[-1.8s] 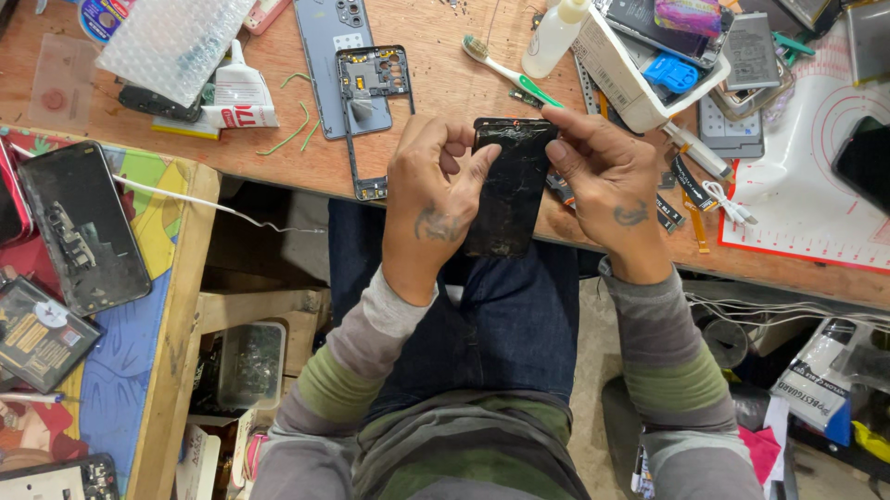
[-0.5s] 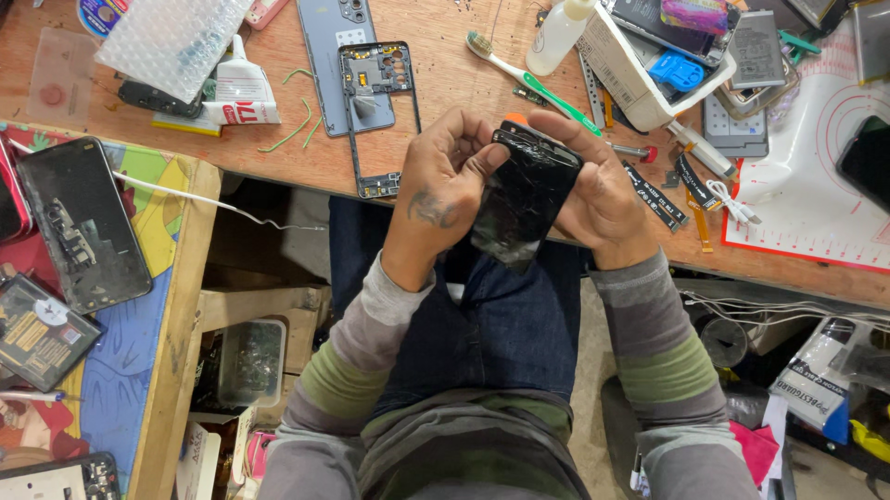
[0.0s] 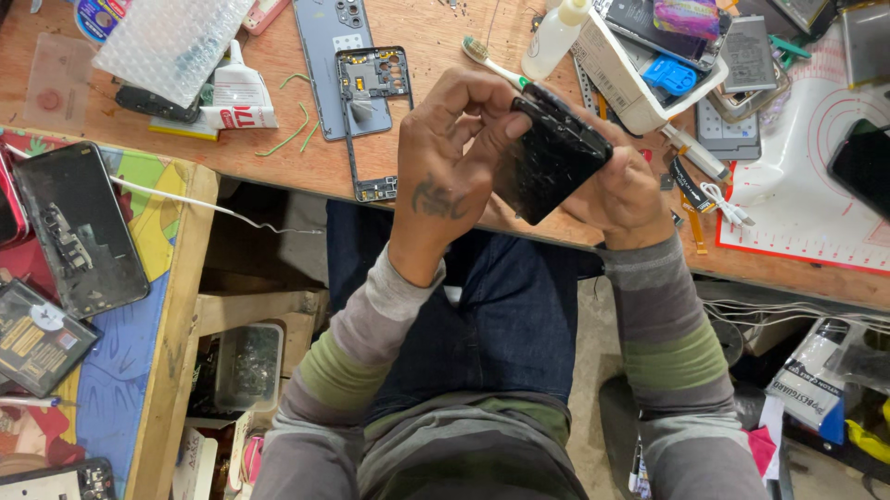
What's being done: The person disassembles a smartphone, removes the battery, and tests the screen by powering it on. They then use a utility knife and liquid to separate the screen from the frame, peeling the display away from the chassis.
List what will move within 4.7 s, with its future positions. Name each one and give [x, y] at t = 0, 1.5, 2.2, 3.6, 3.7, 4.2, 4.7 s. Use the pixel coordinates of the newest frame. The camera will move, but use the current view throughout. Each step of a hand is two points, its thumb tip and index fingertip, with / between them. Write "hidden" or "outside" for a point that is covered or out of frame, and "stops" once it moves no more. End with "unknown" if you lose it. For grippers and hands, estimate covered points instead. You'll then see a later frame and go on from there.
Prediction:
black cracked phone screen assembly: [548, 156] [574, 142] [572, 140] [579, 134] [579, 132] [586, 133] [589, 136]
left hand: [530, 119]/[518, 102] [539, 128]/[541, 112] [530, 121]/[540, 118] [549, 123]/[551, 120] [549, 119]/[558, 112] [550, 121]/[566, 103] [547, 126]/[563, 115]
right hand: [628, 152]/[543, 100] [655, 133]/[596, 105] [660, 121]/[585, 96] [666, 104]/[575, 89] [667, 103]/[577, 93] [664, 103]/[579, 94] [665, 103]/[548, 98]

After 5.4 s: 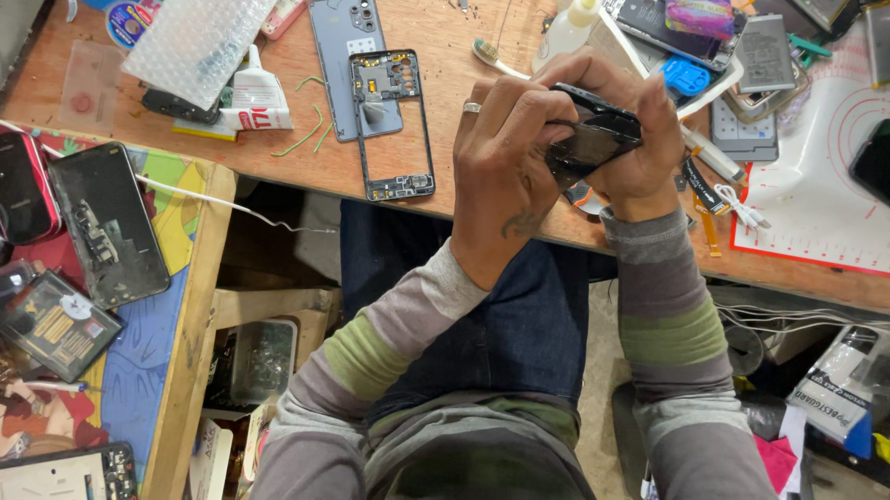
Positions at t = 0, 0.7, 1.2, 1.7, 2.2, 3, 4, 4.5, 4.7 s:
left hand: [555, 124]/[563, 114] [545, 131]/[561, 125] [547, 138]/[565, 123] [568, 136]/[570, 120] [570, 139]/[567, 109] [560, 134]/[571, 126] [536, 143]/[566, 119] [558, 136]/[567, 116] [558, 140]/[567, 124]
right hand: [678, 84]/[550, 97] [657, 93]/[547, 107] [658, 82]/[548, 101] [657, 66]/[550, 92] [671, 89]/[554, 103] [625, 99]/[542, 97] [629, 106]/[535, 96] [617, 95]/[539, 112] [612, 106]/[538, 109]

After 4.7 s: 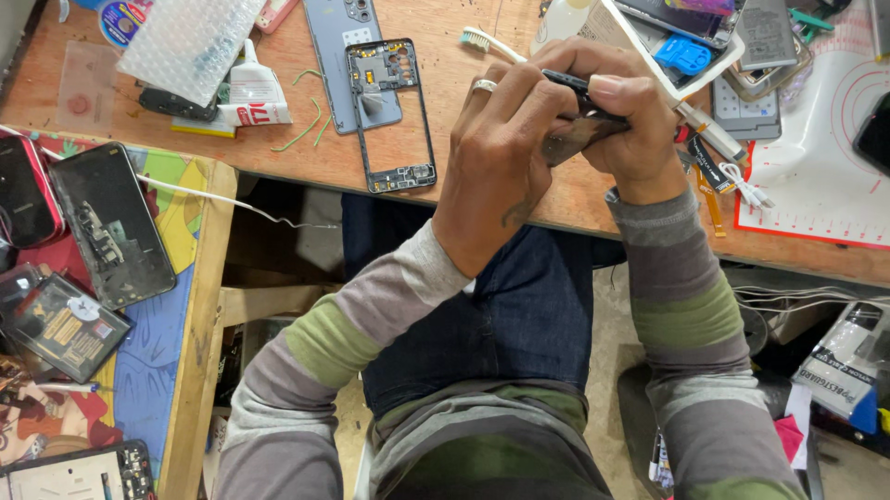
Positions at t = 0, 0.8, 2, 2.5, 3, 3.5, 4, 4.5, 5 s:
black cracked phone screen assembly: [581, 117] [569, 162] [551, 93] [545, 102] [537, 106] [547, 113] [553, 116] [548, 118] [571, 125]
left hand: [558, 121]/[567, 104] [560, 166]/[554, 145] [569, 87]/[550, 52] [552, 39]/[550, 32] [555, 50]/[541, 42] [558, 57]/[530, 63] [564, 63]/[533, 69] [558, 66]/[527, 72] [576, 182]/[598, 56]
right hand: [612, 84]/[537, 90] [630, 35]/[572, 58] [598, 94]/[627, 68] [601, 90]/[613, 65] [596, 83]/[597, 79] [600, 88]/[601, 86] [602, 102]/[597, 101] [597, 104]/[593, 105] [632, 108]/[631, 107]

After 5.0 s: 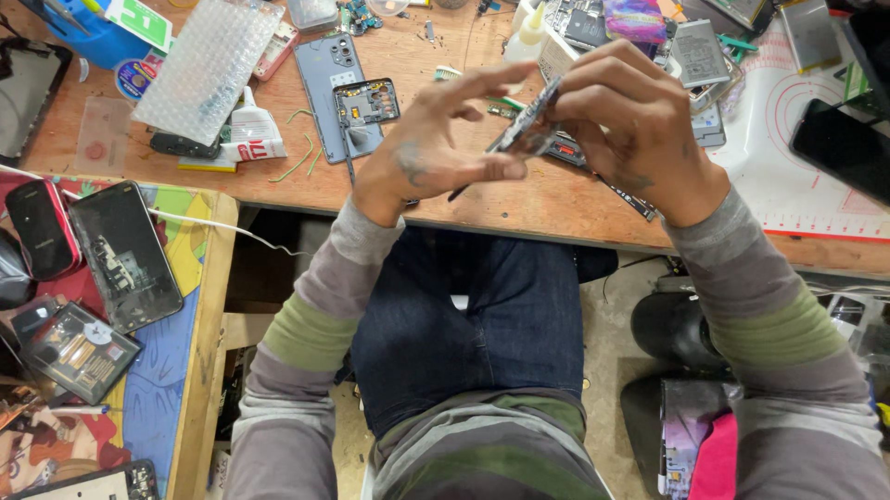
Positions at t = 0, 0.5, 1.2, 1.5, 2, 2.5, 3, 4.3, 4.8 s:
black cracked phone screen assembly: [517, 132] [523, 148] [521, 113] [518, 112] [516, 110] [512, 109] [513, 109] [518, 132] [513, 121]
left hand: [526, 179]/[530, 72] [543, 206]/[552, 110] [529, 130]/[534, 91] [525, 131]/[534, 88] [522, 134]/[529, 86] [520, 133]/[521, 83] [522, 135]/[521, 88] [550, 182]/[528, 89] [521, 181]/[512, 77]
right hand: [569, 112]/[563, 110] [560, 161]/[568, 147] [543, 131]/[542, 126] [541, 131]/[537, 127] [551, 132]/[538, 129] [537, 134]/[538, 136] [537, 141]/[538, 143] [549, 159]/[554, 151] [511, 66]/[550, 23]

